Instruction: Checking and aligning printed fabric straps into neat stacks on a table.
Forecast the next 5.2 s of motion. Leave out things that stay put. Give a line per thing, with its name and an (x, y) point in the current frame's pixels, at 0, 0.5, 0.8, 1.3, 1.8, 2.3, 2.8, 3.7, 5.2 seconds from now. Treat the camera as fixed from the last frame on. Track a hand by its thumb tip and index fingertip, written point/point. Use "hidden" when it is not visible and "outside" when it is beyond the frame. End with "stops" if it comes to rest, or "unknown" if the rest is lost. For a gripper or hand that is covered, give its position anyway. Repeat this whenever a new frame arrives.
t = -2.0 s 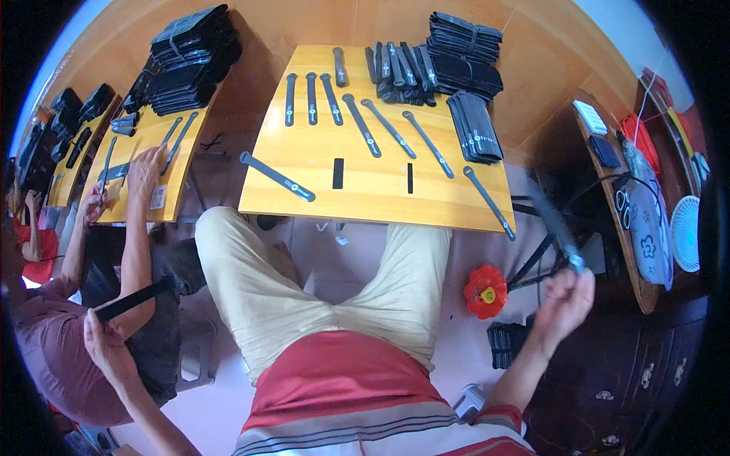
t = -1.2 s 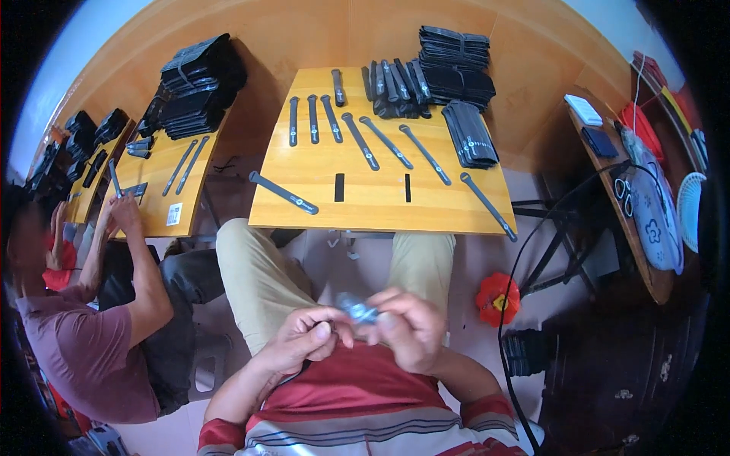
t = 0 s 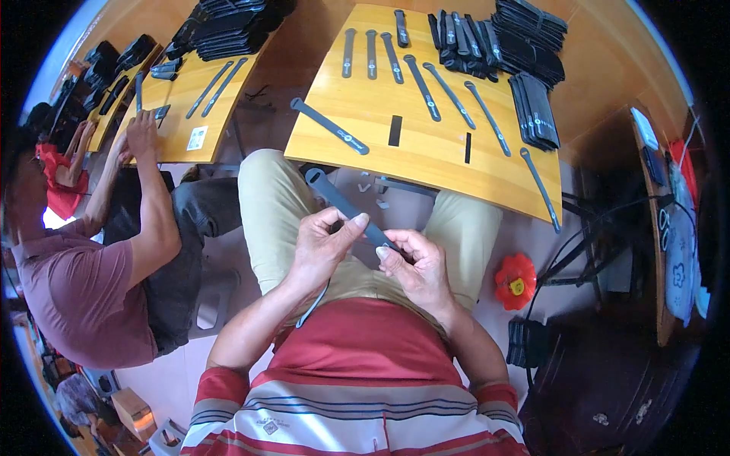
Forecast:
gray printed fabric strap: (354, 214) (314, 153) (317, 145) (325, 149) stops
gray printed fabric strap: (316, 303) (315, 234) (315, 232) (314, 228) (312, 242) (315, 224) (347, 223) (435, 232) (432, 136)
left hand: (363, 218)/(364, 232) (320, 153)/(312, 158) (311, 160)/(303, 151) (313, 157)/(314, 146) (279, 171)/(296, 171) (275, 173)/(306, 166) (325, 187)/(333, 181) (393, 254)/(395, 248) (387, 122)/(387, 124)
right hand: (382, 250)/(379, 239) (352, 178)/(350, 171) (347, 167)/(346, 165) (368, 187)/(369, 179) (316, 254)/(317, 220) (343, 241)/(331, 231) (370, 236)/(363, 236) (444, 231)/(443, 216) (484, 147)/(481, 153)

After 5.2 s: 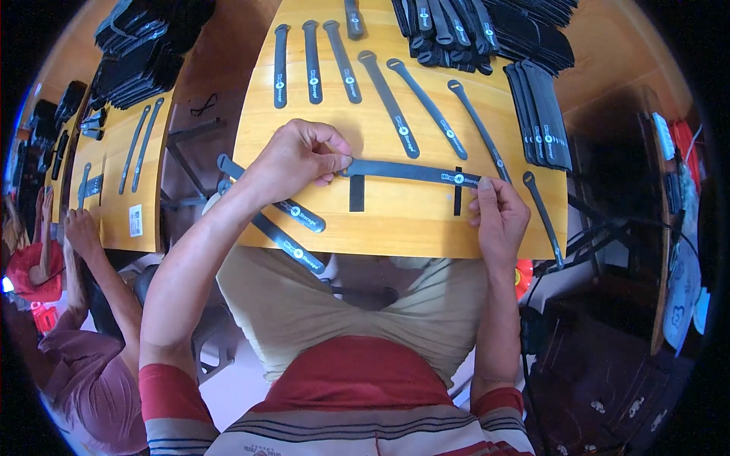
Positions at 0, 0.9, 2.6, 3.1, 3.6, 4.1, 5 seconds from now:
left hand: (347, 162)/(347, 162) (342, 169)/(342, 167) (340, 168)/(337, 167) (339, 168)/(336, 165) (341, 166)/(342, 159) (342, 165)/(345, 159) (362, 169)/(344, 165)
right hand: (481, 179)/(475, 184) (480, 184)/(479, 190) (477, 178)/(477, 184) (473, 174)/(474, 183) (472, 173)/(477, 176) (471, 171)/(475, 177) (419, 188)/(430, 176)

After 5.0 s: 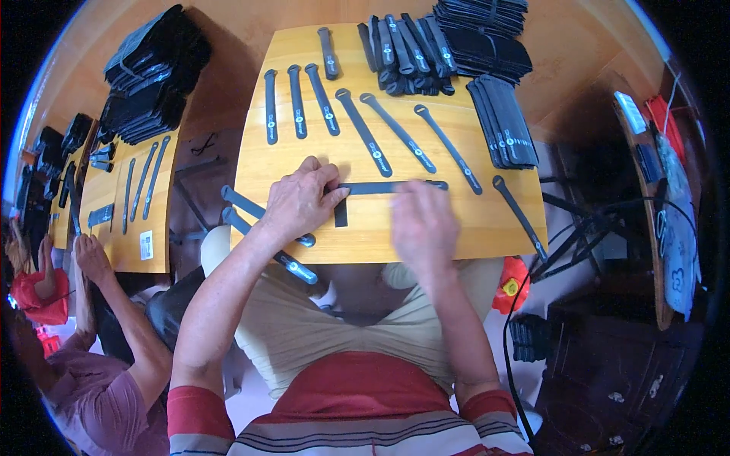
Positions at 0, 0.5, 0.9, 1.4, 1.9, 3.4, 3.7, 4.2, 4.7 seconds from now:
gray printed fabric strap: (277, 254) (277, 254) (277, 254) (257, 255) (259, 301) (388, 199) stops
left hand: (343, 192)/(329, 190) (335, 193)/(325, 187) (295, 199)/(290, 193) (247, 255)/(241, 251) (241, 284)/(258, 274) (325, 201)/(325, 200) stops
right hand: (394, 203)/(404, 192) (393, 216)/(415, 185) (365, 251)/(376, 219) (314, 281)/(307, 263) (327, 308)/(317, 304) (451, 199)/(450, 190) stops

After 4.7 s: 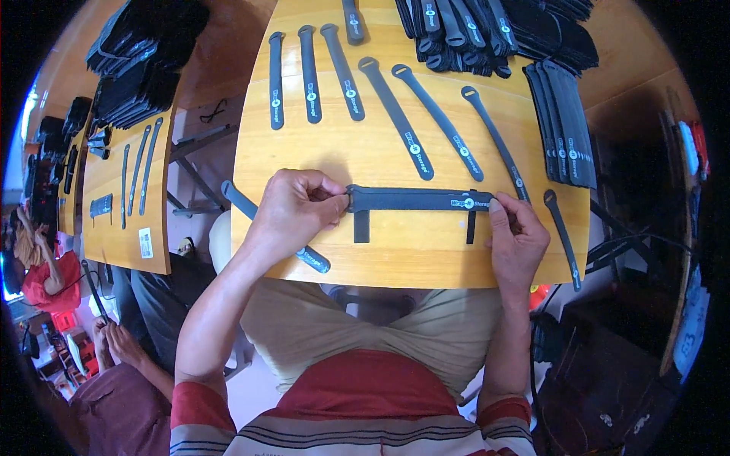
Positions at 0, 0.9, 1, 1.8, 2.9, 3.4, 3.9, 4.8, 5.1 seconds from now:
left hand: (344, 199)/(343, 201) (343, 201)/(342, 201) (342, 201)/(341, 201) (341, 201)/(343, 201) (341, 200)/(340, 200) (343, 199)/(342, 200) (342, 199)/(340, 199) (339, 199)/(333, 195) (348, 211)/(347, 182)
right hand: (494, 204)/(496, 197) (490, 206)/(494, 199) (489, 206)/(492, 199) (489, 206)/(492, 200) (488, 205)/(490, 201) (488, 207)/(491, 201) (486, 207)/(489, 201) (385, 238)/(398, 202) (386, 236)/(400, 200)

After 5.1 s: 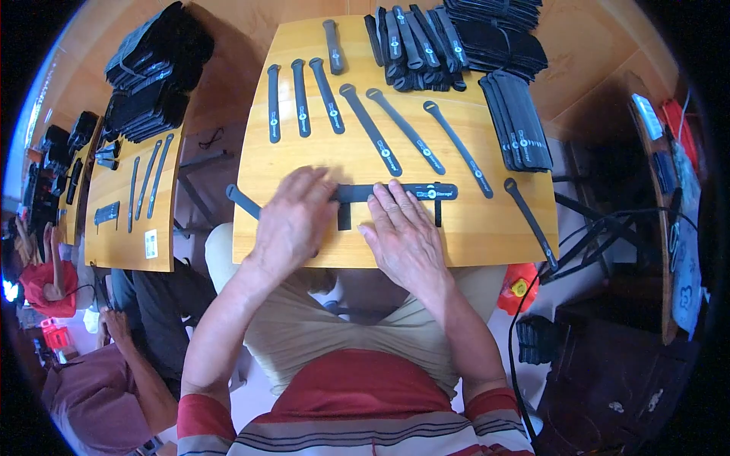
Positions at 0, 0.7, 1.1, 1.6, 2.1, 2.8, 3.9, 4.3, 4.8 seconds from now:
gray printed fabric strap: (254, 210) (254, 210) (254, 210) (254, 210) (254, 210) (280, 238) (316, 278) (367, 249) (391, 211)
left hand: (332, 206)/(330, 182) (344, 224)/(339, 189) (342, 230)/(337, 187) (295, 231)/(290, 206) (271, 283)/(267, 277) (301, 284)/(318, 275) (294, 271)/(300, 257) (300, 233)/(306, 226) (327, 207)/(328, 208)
right hand: (365, 228)/(375, 198) (408, 222)/(422, 194) (413, 219)/(425, 190) (417, 220)/(428, 191) (327, 269)/(326, 241) (325, 288)/(314, 276) (376, 319)/(366, 313) (432, 269)/(429, 264) (457, 219)/(454, 213)

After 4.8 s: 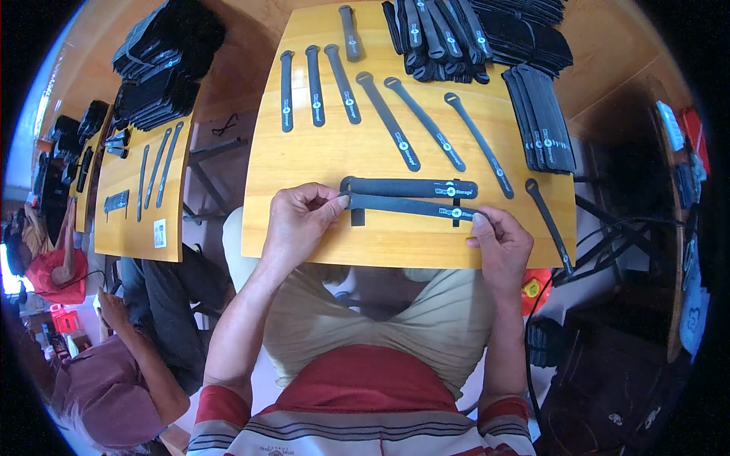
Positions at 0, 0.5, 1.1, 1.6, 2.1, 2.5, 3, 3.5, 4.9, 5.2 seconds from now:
gray printed fabric strap: (408, 206) (407, 196) (407, 193) (408, 192) (409, 191) (407, 192) (406, 192) (406, 191) (409, 194) (413, 195)
left hand: (342, 199)/(343, 201) (342, 200)/(341, 202) (342, 200)/(340, 204) (341, 200)/(338, 205) (341, 199)/(338, 205) (338, 199)/(336, 205) (341, 200)/(340, 204) (343, 200)/(341, 203) (338, 197)/(331, 192) (366, 207)/(366, 187)
right hand: (476, 218)/(473, 212) (478, 209)/(479, 201) (478, 209)/(479, 203) (475, 207)/(478, 202) (474, 204)/(477, 199) (473, 204)/(476, 199) (475, 203)/(478, 199) (476, 204)/(478, 198) (472, 202)/(474, 197) (423, 218)/(433, 197)

